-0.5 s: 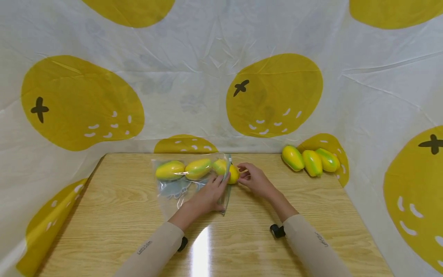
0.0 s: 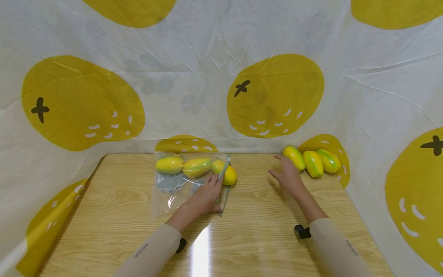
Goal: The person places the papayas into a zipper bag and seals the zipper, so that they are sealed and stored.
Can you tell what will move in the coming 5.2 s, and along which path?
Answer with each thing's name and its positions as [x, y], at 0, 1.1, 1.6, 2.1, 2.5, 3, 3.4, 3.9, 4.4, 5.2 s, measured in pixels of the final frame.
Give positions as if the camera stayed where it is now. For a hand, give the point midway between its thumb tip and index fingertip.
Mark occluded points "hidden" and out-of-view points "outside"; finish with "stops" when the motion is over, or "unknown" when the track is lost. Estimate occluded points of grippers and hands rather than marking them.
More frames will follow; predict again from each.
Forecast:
yellow-green papaya: [225, 172] [225, 172] [225, 172] [225, 172] [225, 172] [225, 172] [223, 176] [219, 176] [213, 174] [202, 174]
yellow-green papaya: [294, 158] [286, 162] [280, 169] [261, 175] [250, 174] [248, 178] [246, 181] [242, 182] [234, 183] [227, 183]
right hand: [277, 164] [291, 162] [286, 169] [268, 175] [257, 174] [254, 178] [252, 181] [248, 182] [240, 182] [234, 182]

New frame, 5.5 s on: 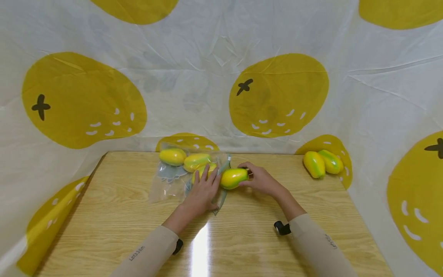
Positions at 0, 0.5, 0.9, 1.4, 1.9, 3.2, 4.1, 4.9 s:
yellow-green papaya: [204, 174] [204, 174] [200, 175] [195, 177] [187, 179] stops
yellow-green papaya: [234, 178] [233, 179] [228, 181] [225, 183] [220, 185] stops
yellow-green papaya: [314, 165] [314, 165] [314, 165] [314, 165] [314, 165] [314, 165] [311, 163] [304, 169]
right hand: [242, 177] [239, 177] [236, 177] [235, 182] [228, 184] [290, 162] [315, 162] [309, 168]

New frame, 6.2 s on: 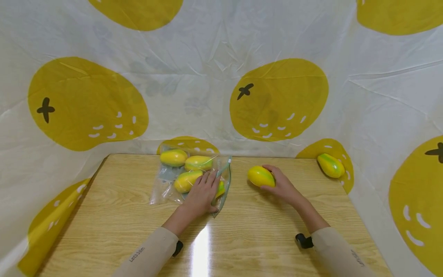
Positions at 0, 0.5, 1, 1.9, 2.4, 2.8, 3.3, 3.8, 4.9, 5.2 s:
clear zipper bag: [191, 179] [191, 180] [191, 179] [190, 180] [190, 181] [189, 181] [188, 182] [187, 183] [185, 185] [184, 185]
yellow-green papaya: [219, 189] [219, 189] [219, 189] [200, 192] [189, 194] [187, 195] [187, 196] [187, 197] [181, 198] [181, 198]
yellow-green papaya: [261, 177] [241, 178] [235, 180] [228, 180] [228, 182] [229, 184] [226, 183] [222, 183] [212, 181] [211, 182]
right hand: [267, 176] [247, 178] [240, 179] [236, 180] [237, 182] [239, 184] [236, 183] [232, 183] [228, 186] [234, 185]

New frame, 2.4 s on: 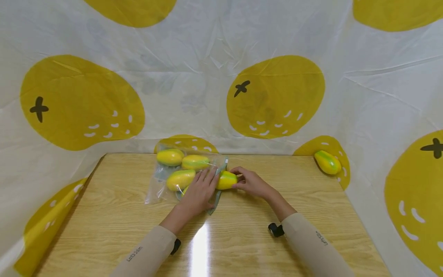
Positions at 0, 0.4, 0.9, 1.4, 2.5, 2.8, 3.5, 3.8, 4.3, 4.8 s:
yellow-green papaya: [225, 180] [226, 182] [223, 182] [220, 181] [209, 179] stops
yellow-green papaya: [327, 162] [327, 162] [327, 162] [327, 162] [327, 162] [327, 162] [327, 162] [328, 162] [324, 158] [317, 164]
right hand: [235, 180] [236, 182] [233, 181] [229, 181] [225, 184] [232, 183] [291, 160] [314, 153] [328, 154] [325, 164]

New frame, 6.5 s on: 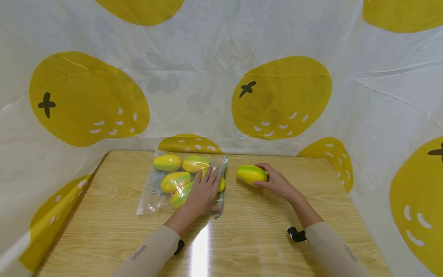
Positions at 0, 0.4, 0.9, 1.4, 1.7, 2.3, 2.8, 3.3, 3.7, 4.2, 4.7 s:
yellow-green papaya: [212, 181] [212, 181] [207, 178] [201, 179] [199, 179] [194, 180] [190, 181] stops
yellow-green papaya: [252, 175] [238, 177] [235, 181] [231, 181] [230, 182] [225, 184] [222, 186] [222, 187] [226, 183] [217, 185] [210, 182]
right hand: [259, 174] [245, 176] [238, 180] [236, 180] [239, 180] [233, 185] [232, 189] [230, 187] [233, 184] [228, 188] [225, 188]

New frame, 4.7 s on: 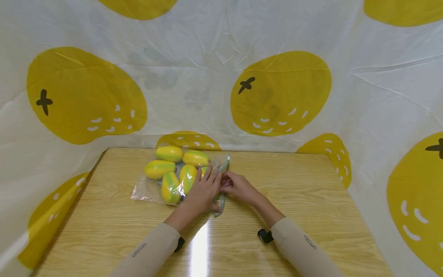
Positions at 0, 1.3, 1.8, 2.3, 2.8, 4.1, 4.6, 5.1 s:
yellow-green papaya: [160, 169] [160, 169] [160, 169] [160, 169] [160, 169] [160, 169] [160, 169] [168, 162]
left hand: [227, 192] [225, 192] [226, 192] [227, 192] [227, 187] [226, 149] [226, 151] [224, 144]
right hand: [224, 186] [234, 161] [231, 160] [231, 157] [230, 156] [228, 155] [227, 155] [229, 159]

